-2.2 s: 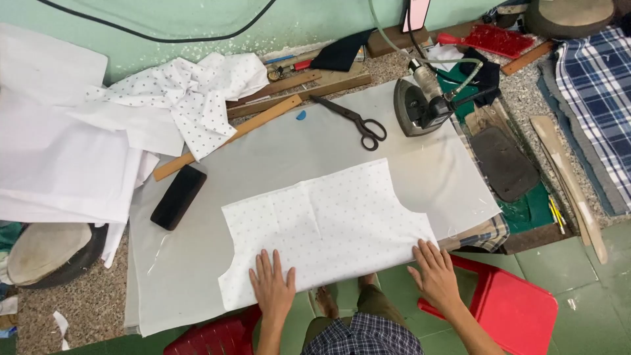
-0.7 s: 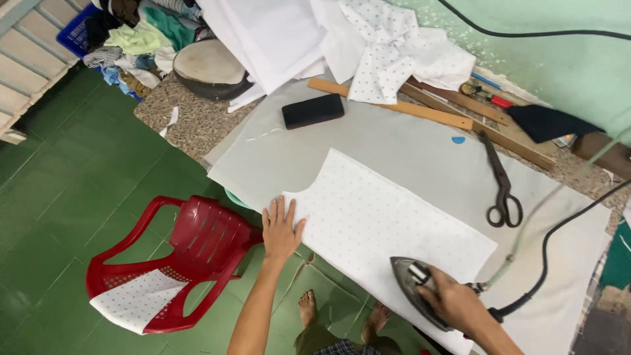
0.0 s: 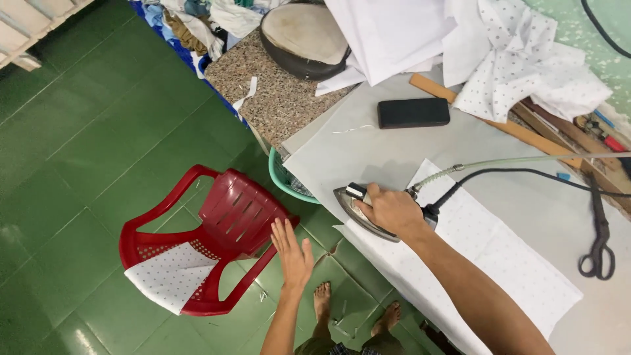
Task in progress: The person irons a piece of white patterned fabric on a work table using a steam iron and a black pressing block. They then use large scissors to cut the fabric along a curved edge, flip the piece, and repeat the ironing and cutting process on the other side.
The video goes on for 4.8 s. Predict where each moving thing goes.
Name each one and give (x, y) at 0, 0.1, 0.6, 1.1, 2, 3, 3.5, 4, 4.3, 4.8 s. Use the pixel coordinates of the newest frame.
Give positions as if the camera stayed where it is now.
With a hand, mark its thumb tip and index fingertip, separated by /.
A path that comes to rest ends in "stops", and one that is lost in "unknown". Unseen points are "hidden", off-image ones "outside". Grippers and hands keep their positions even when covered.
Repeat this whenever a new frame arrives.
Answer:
steam iron: (373, 212) (378, 214) (485, 303) outside (582, 308) (606, 307) (602, 302) (551, 256) (524, 226) (476, 184)
left hand: (306, 239)/(287, 220) (328, 231)/(310, 208) (426, 239)/(417, 208) (423, 237)/(413, 209) (499, 267)/(512, 243) (610, 231)/(623, 211) (463, 235)/(459, 209) (452, 202)/(444, 179) (454, 196)/(443, 176) (431, 160)/(427, 145)
right hand: (358, 205)/(377, 196) (362, 204)/(381, 199) (479, 283)/(491, 292) (569, 343)/(573, 351) (580, 287)/(586, 303) (601, 291)/(612, 304) (592, 293)/(595, 286) (539, 252)/(537, 237) (510, 226)/(515, 213) (462, 181)/(476, 179)

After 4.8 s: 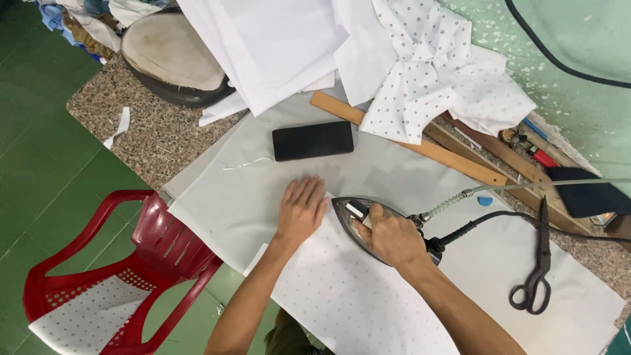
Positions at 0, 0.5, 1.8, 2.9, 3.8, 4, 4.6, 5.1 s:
steam iron: (375, 229) (348, 206) (470, 345) (323, 265) (331, 209) (332, 211) (409, 299) outside
black pressing block: (313, 141) (296, 149) (249, 229) (233, 232) (286, 278) (287, 281) (339, 243) (365, 246)
left hand: (329, 199)/(326, 181) (295, 168)/(288, 141) (387, 295)/(384, 260) (241, 251)/(229, 219) (299, 294)/(301, 268) (298, 294)/(301, 270) (336, 253)/(349, 228) (360, 256)/(372, 225)
right hand: (359, 226)/(378, 220) (333, 202)/(353, 197) (475, 324)/(486, 338) (295, 270)/(317, 257) (310, 206)/(334, 192) (311, 197)/(335, 190) (415, 274)/(426, 289) (506, 347)/outside

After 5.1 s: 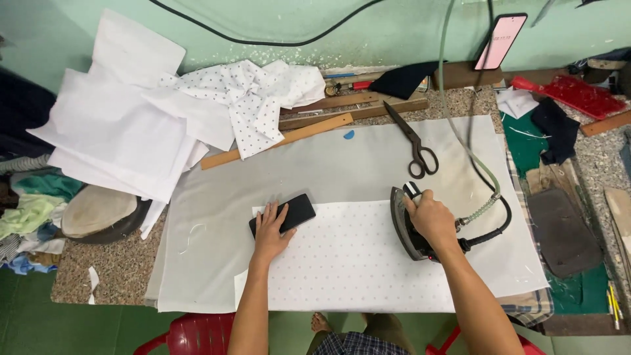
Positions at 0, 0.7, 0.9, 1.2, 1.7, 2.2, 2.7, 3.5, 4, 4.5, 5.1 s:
steam iron: (414, 223) (369, 250) (336, 273) (276, 296) (241, 295) (326, 285) (423, 287) (393, 259) (368, 219) (419, 209) (404, 199)
black pressing block: (283, 217) (238, 230) (213, 249) (198, 266) (202, 261) (201, 262) (333, 279) (280, 231) (270, 223) (274, 229) (434, 286)
left hand: (295, 228)/(288, 204) (246, 236)/(232, 218) (220, 257)/(199, 244) (198, 276)/(173, 273) (197, 277)/(172, 272) (207, 277)/(186, 267) (342, 302)/(348, 278) (298, 240)/(283, 223) (288, 225)/(270, 211) (293, 230)/(280, 213) (416, 265)/(402, 245)
right hand: (404, 199)/(423, 208) (357, 257)/(363, 237) (328, 288)/(320, 265) (256, 308)/(262, 284) (220, 299)/(239, 285) (310, 272)/(328, 272) (413, 274)/(431, 273) (375, 264)/(382, 252) (344, 204)/(361, 209) (407, 190)/(425, 197) (388, 206)/(397, 189)

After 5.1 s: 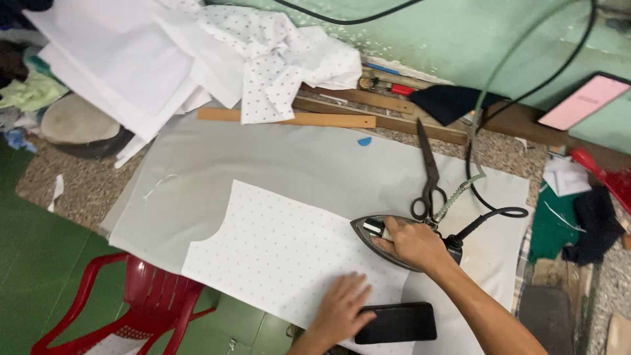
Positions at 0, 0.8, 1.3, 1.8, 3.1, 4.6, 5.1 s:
steam iron: (394, 241) (326, 214) (324, 212) (299, 203) (259, 212) (374, 258) (417, 278)
black pressing block: (395, 323) (395, 323) (395, 323) hidden hidden (282, 201) (279, 199)
left hand: (376, 315)/(371, 287) (256, 202)/(245, 185) (250, 199)/(243, 184) (240, 197)/(230, 178) (387, 312)/(393, 296) (277, 221)/(282, 196) (282, 224)/(284, 195)
right hand: (374, 241)/(392, 227) (307, 217)/(319, 203) (304, 217)/(318, 202) (279, 204)/(297, 196) (238, 212)/(255, 195) (373, 234)/(387, 249) (423, 253)/(436, 270)

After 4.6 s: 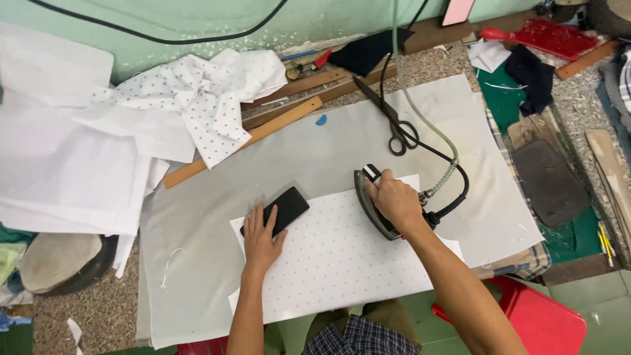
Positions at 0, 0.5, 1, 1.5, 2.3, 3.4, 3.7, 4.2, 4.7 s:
steam iron: (380, 203) (421, 198) (415, 234) (485, 224) (554, 171) (538, 163) stops
black pressing block: (278, 213) (277, 212) (278, 213) (387, 224) (476, 181) (476, 181) (474, 183) (467, 142) (471, 140)
white patterned fabric panel: (340, 251) (340, 251) (340, 251) (340, 251) (339, 252) (295, 258) (289, 262) (278, 264) (288, 265)
left hand: (284, 229)/(275, 205) (290, 228)/(276, 204) (289, 230)/(276, 204) (393, 243)/(384, 218) (407, 244)/(383, 229) (220, 251)/(194, 242) (231, 252)/(203, 242) (381, 261)/(356, 240) (413, 280)/(385, 268)
right hand: (366, 184)/(384, 189) (414, 174)/(432, 181) (405, 216)/(422, 222) (482, 208)/(497, 209) (575, 193)/(583, 162) (360, 319)/(355, 289) (434, 233)/(449, 210) (477, 177)/(480, 160) (387, 138)/(388, 118)

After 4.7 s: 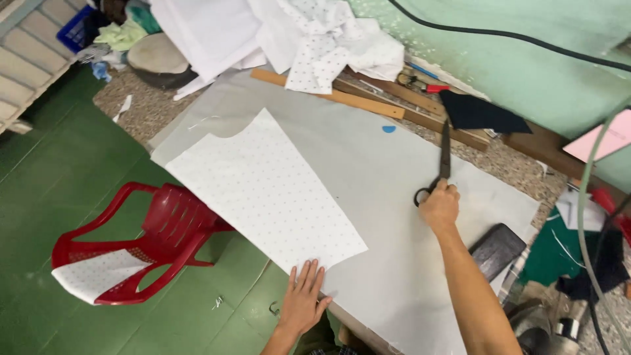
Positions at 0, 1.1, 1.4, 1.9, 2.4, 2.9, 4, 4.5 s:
large dark scissors: (443, 170) (411, 311) (388, 295) (392, 292) (384, 286) (387, 289) (376, 269) (364, 255)
left hand: (332, 297)/(323, 267) (355, 276)/(342, 257) (354, 259)/(351, 248) (358, 260)/(359, 256) stops
right hand: (427, 193)/(445, 181) (433, 346)/(429, 337) (415, 325)/(400, 331) (412, 330)/(405, 329) (396, 320)/(395, 322) (401, 324)/(401, 327) (393, 299)/(392, 303) (375, 284)/(380, 289)

